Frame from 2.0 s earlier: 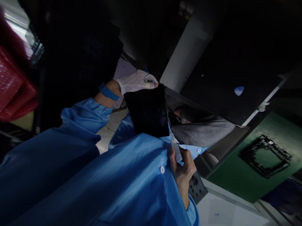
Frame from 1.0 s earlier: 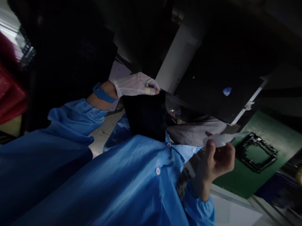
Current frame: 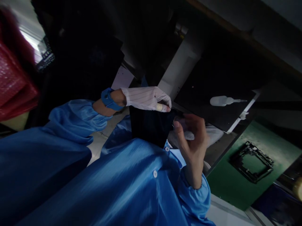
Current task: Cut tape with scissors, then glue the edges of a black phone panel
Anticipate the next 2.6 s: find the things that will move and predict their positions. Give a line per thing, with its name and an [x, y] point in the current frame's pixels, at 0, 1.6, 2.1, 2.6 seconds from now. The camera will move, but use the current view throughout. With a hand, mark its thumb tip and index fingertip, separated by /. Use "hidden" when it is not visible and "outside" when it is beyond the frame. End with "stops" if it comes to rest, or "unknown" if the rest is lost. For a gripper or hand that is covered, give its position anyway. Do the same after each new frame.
left hand: [167, 109]/[163, 110] [174, 115]/[160, 118] unknown
right hand: [175, 121]/[182, 117] [179, 127]/[178, 136] [177, 129]/[177, 136] [174, 131]/[174, 137]

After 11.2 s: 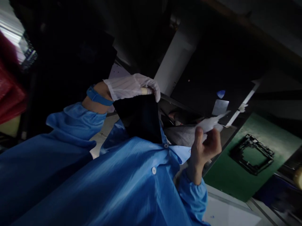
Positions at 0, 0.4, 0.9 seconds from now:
black phone panel: [140, 117] [145, 124] [147, 126]
white glue bottle with nozzle: [208, 124] [212, 86] [211, 87]
left hand: [151, 90]/[153, 100] [161, 101]/[164, 112] [168, 106]/[168, 115]
right hand: [199, 127]/[200, 128] [203, 90]/[208, 88] [213, 102]/[226, 109]

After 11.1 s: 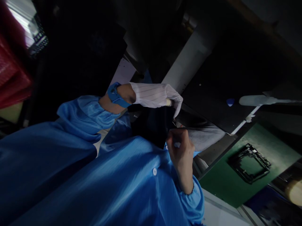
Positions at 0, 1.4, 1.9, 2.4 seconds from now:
right hand: [171, 133]/[170, 135] [169, 135]/[172, 140] [169, 136]/[172, 141] [168, 139]/[170, 144]

